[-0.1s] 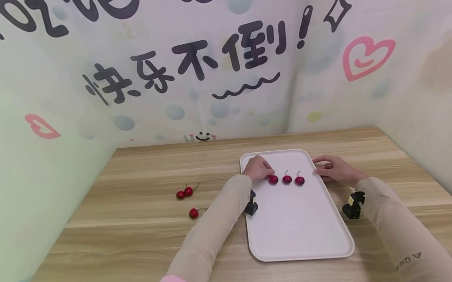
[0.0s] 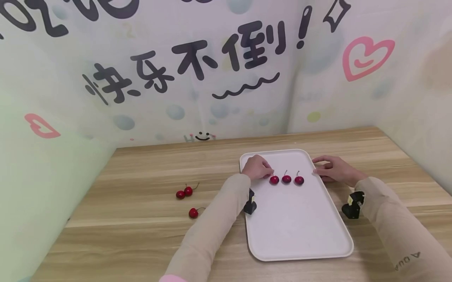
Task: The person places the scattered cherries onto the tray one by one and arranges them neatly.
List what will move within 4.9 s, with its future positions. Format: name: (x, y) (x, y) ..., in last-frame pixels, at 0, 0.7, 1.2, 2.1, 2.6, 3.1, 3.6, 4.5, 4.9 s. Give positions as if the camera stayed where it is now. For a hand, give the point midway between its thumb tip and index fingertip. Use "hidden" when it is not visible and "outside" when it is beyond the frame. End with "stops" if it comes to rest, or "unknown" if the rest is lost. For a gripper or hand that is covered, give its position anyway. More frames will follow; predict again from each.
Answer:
red cherry with stem: (188, 191) (188, 191) (188, 191) (188, 191) (188, 191) (189, 191) (189, 192) (197, 191) (215, 191)
left hand: (271, 171) (245, 165) (218, 173) (199, 185) (199, 186) (199, 185) (199, 184) (203, 179) (218, 178)

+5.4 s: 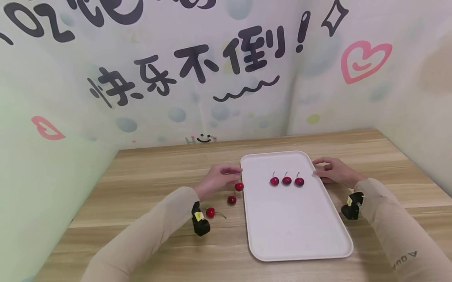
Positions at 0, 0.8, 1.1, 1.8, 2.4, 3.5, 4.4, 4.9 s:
red cherry with stem: (239, 186) (257, 182) (260, 183) stops
left hand: (240, 174) (262, 171) (264, 171) (264, 172) (263, 173) (262, 172) (235, 169) (222, 193)

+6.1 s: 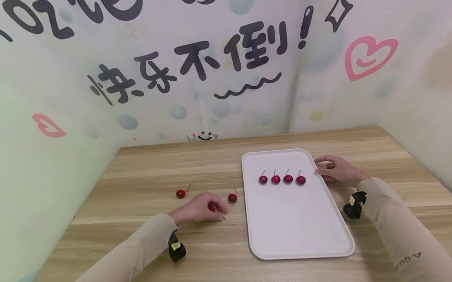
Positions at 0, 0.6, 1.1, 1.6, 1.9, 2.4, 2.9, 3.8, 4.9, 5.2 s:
red cherry with stem: (212, 208) (212, 215) (212, 211) (212, 209) (215, 206) (236, 206) (271, 209) (303, 204) (308, 206) (310, 205)
left hand: (225, 216) (225, 211) (223, 203) (221, 199) (224, 196) (245, 196) (281, 198) (308, 192) stops

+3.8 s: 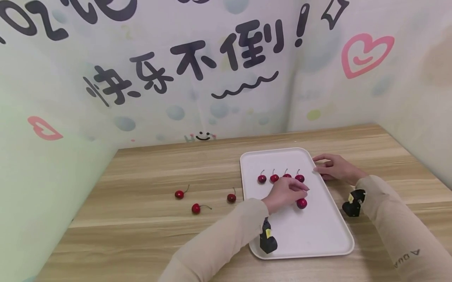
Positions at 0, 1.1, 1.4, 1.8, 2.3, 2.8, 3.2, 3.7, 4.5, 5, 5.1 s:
red cherry with stem: (302, 203) (307, 205) (309, 204) (309, 203) (311, 203) stops
left hand: (307, 191) (307, 193) (307, 193) (306, 193) (306, 193) (306, 194) (306, 194) (289, 191) (233, 190) (239, 195) (240, 195)

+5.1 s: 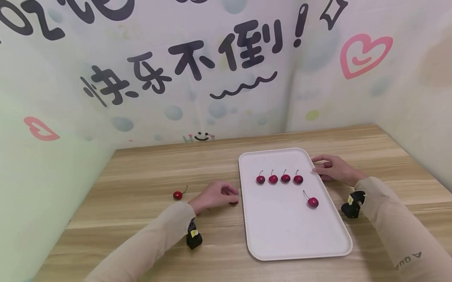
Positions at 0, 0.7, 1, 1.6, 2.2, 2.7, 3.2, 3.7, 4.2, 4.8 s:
red cherry with stem: (233, 201) (232, 200) (232, 199) (228, 195) (227, 198) (226, 200) (233, 201) (252, 201) (279, 206) (297, 203)
left hand: (238, 196) (238, 201) (239, 201) (236, 199) (235, 195) (234, 192) (240, 191) (260, 192) (281, 195) (293, 195)

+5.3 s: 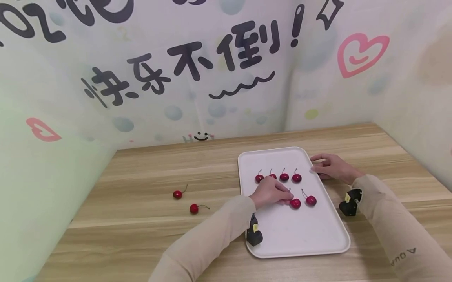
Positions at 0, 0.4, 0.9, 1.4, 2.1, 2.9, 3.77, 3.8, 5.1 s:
left hand: (291, 196) (292, 195) (291, 195) (291, 195) (293, 197) (292, 195) (242, 174) (240, 175) (208, 206)

